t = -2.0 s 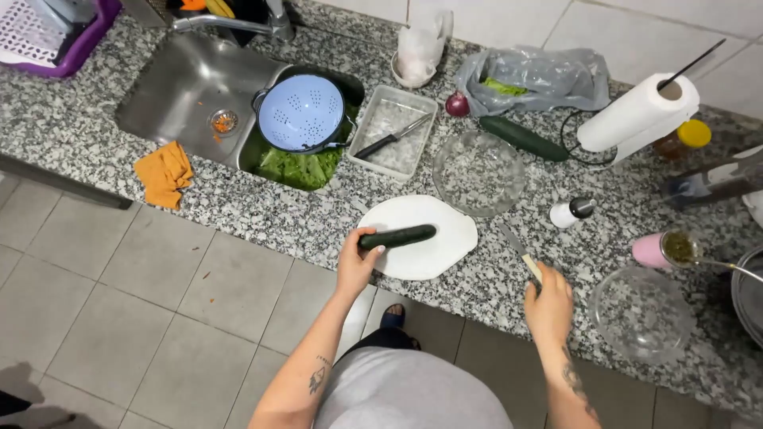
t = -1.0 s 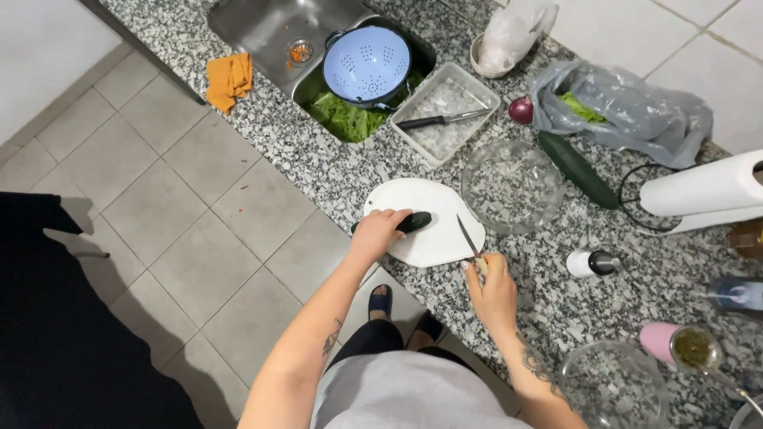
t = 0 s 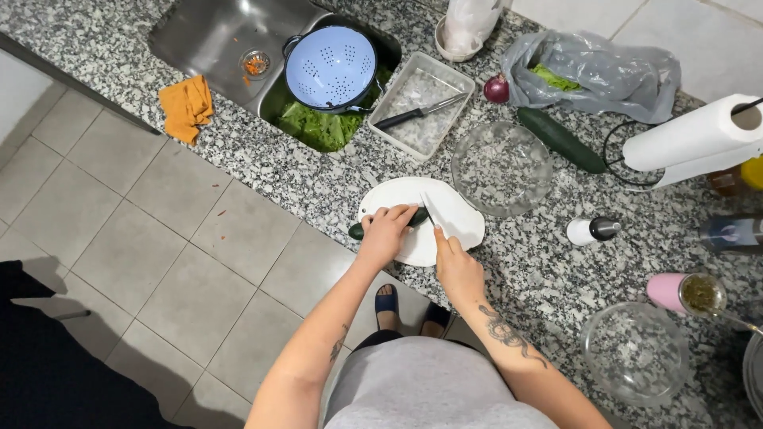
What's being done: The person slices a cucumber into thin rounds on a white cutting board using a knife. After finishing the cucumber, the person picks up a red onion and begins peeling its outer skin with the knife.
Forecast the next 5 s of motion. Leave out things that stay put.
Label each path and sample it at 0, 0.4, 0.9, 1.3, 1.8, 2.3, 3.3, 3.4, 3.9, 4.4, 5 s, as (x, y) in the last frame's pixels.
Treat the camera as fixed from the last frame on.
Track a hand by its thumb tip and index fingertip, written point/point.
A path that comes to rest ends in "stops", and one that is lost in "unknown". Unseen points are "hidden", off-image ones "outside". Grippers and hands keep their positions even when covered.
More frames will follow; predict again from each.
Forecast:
dark green cucumber: (389, 223) (388, 223) (389, 223) (387, 211) (397, 239) (390, 236) (398, 240) (400, 239) (400, 230) stops
knife with a pale handle: (434, 222) (430, 219) (438, 235) (508, 236) (448, 216) (516, 236) (504, 210) (518, 208) (483, 231) (453, 234) (448, 231)
clear glass bowl: (502, 168) (502, 168) (502, 168) (502, 168) (502, 168) (502, 168) (511, 173) (526, 172) (537, 170) stops
small cucumber end piece: hidden hidden (436, 221) (436, 221) (450, 231) (496, 221) (579, 202) stops
left hand: (410, 228)/(416, 209) (409, 224)/(415, 204) (410, 226)/(415, 206) (406, 224)/(410, 194) (407, 249)/(403, 220) (423, 256)/(429, 233) (398, 257)/(404, 222) (397, 256)/(404, 222) (404, 243)/(417, 215) (423, 235)/(430, 212) (422, 234)/(429, 213)
right hand: (444, 251)/(438, 228) (439, 245)/(434, 229) (449, 264)/(442, 241) (492, 255)/(499, 260) (448, 234)/(453, 230) (502, 262)/(507, 259) (508, 220)/(513, 227) (522, 220)/(528, 227) (491, 256)/(488, 247) (467, 261)/(460, 242) (461, 261)/(454, 241)

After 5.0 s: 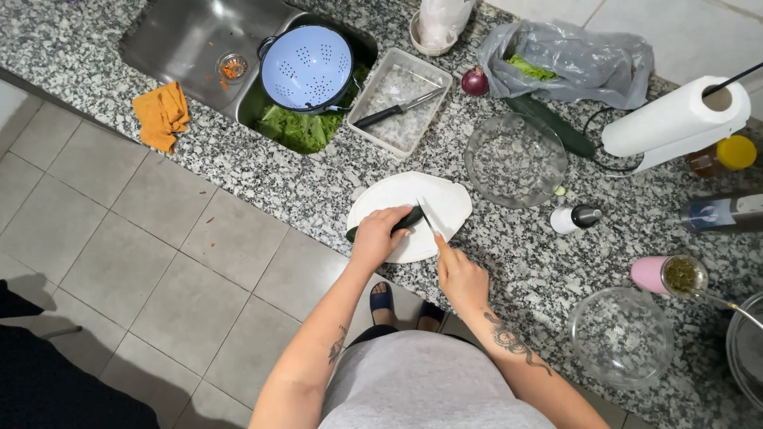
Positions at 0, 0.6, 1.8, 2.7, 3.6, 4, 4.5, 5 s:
right hand: (446, 256)/(438, 237) (438, 248)/(432, 234) (436, 240)/(429, 224) (442, 264)/(436, 246) (447, 255)/(440, 241) (445, 255)/(438, 239) (435, 243)/(427, 230) (440, 257)/(436, 241)

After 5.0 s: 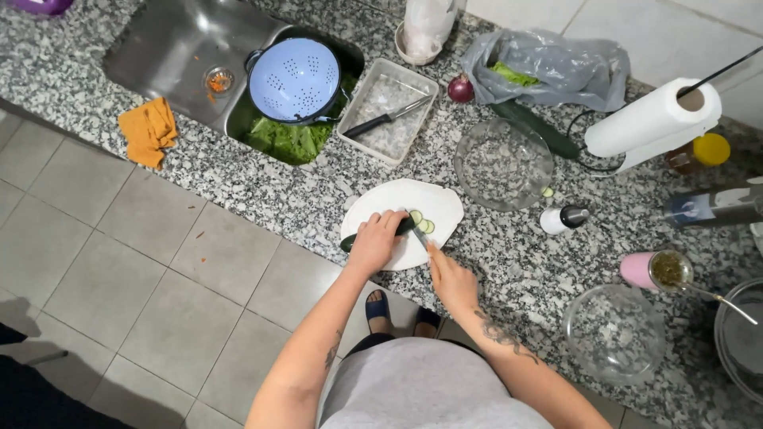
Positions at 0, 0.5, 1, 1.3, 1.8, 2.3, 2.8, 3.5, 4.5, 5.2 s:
knife with a pale handle: (422, 240) (423, 234) (419, 235) (419, 239) (423, 232) (416, 223) (414, 232) (420, 236) (413, 222) (410, 230)
right hand: (435, 262)/(430, 246) (437, 259)/(431, 244) (428, 256)/(423, 243) (426, 261)/(421, 245) (437, 259)/(432, 244) (427, 246)/(421, 234) (427, 257)/(421, 243) (430, 257)/(425, 245) (423, 246)/(416, 233) (418, 251)/(412, 236)

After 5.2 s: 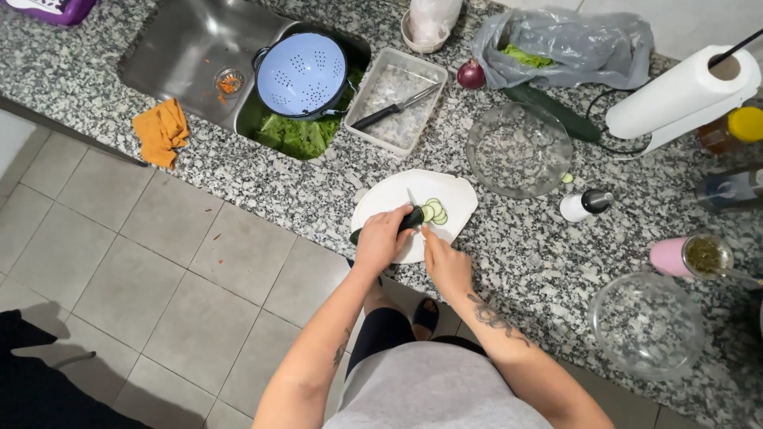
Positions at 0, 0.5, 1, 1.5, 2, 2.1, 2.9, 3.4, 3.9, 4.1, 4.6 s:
knife with a pale handle: (421, 222) (432, 237) (432, 225) (425, 214) (424, 229) (427, 234) (429, 230) (429, 223) (421, 211) (426, 226) (418, 219)
right hand: (430, 243)/(424, 227) (444, 256)/(438, 243) (447, 251)/(441, 238) (436, 237)/(428, 225) (435, 248)/(428, 236) (436, 254)/(431, 242) (442, 250)/(436, 238) (444, 250)/(438, 237) (433, 234)/(425, 222) (441, 248)/(433, 236) (426, 241)/(420, 228)

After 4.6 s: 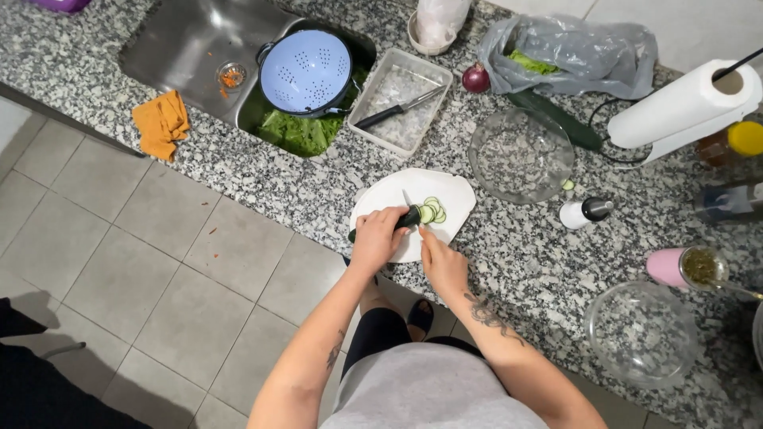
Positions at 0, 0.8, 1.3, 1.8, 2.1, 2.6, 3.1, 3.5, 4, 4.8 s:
left hand: (406, 229)/(408, 210) (406, 230)/(409, 210) (406, 230)/(407, 212) (408, 231)/(407, 214) (407, 233)/(407, 215) (403, 232)/(422, 223) (408, 233)/(408, 212) (408, 233)/(406, 215) (408, 232)/(406, 214) (404, 232)/(425, 214)
right hand: (426, 243)/(421, 229) (443, 253)/(439, 239) (440, 252)/(434, 239) (431, 243)/(425, 233) (432, 257)/(427, 240) (432, 249)/(428, 235) (441, 253)/(436, 240) (436, 247)/(430, 235) (428, 245)/(422, 231) (438, 249)/(432, 237)

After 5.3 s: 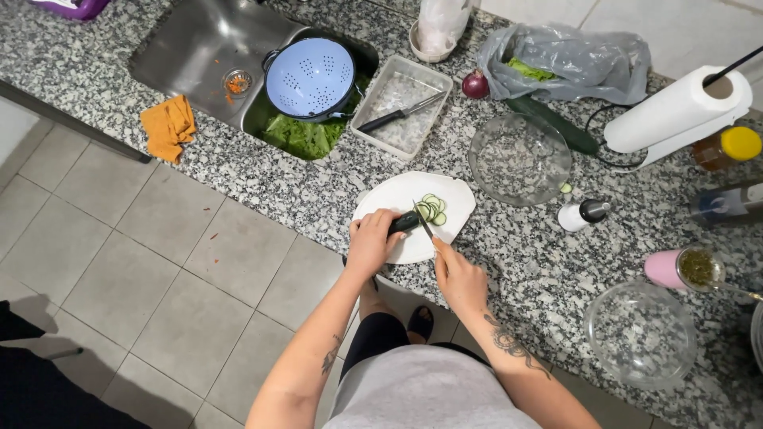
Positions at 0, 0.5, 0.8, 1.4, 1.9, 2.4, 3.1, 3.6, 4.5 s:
left hand: (403, 234)/(399, 218) (401, 236)/(397, 220) (402, 236)/(397, 220) (399, 235)/(394, 218) (398, 231)/(414, 214) (397, 229)/(422, 209) (399, 231)/(397, 212) stops

